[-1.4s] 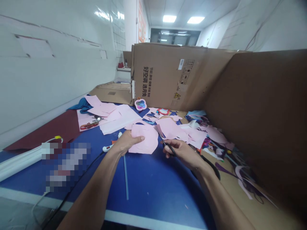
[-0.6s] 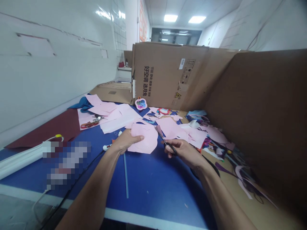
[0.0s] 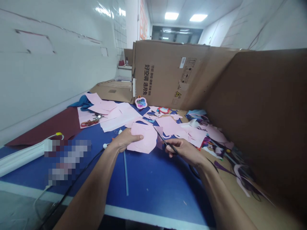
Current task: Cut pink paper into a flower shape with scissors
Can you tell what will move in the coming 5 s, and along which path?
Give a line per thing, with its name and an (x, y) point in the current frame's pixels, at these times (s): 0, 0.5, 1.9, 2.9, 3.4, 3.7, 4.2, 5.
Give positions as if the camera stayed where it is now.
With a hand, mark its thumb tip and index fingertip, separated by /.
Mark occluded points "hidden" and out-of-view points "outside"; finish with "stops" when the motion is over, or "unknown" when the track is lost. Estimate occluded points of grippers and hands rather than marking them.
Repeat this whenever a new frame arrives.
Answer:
pink paper cutout: (143, 138) (148, 128) (144, 124) stops
small black-handled scissors: (165, 142) (167, 135) (161, 133) (163, 133) stops
left hand: (145, 138)/(145, 133) (141, 125)/(144, 127) (149, 129)/(144, 123) (151, 130)/(147, 125) stops
right hand: (166, 147)/(163, 148) (167, 140)/(164, 139) (161, 138)/(157, 135) (163, 137)/(159, 134) stops

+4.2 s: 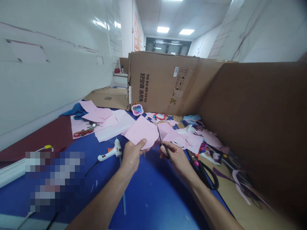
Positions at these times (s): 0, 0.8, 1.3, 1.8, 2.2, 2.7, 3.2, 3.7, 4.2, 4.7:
right hand: (160, 147)/(157, 142) (161, 146)/(157, 142) (161, 146)/(158, 143) (162, 147)/(159, 142) (162, 147)/(160, 143) (161, 148)/(160, 143) (160, 150)/(159, 145) (160, 150)/(158, 146) (160, 151)/(158, 147) (159, 152)/(157, 149)

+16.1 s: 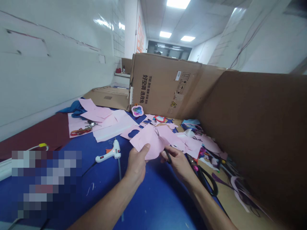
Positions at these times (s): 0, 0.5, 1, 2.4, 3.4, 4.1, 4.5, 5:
right hand: (161, 152)/(158, 152) (161, 153)/(156, 147) stops

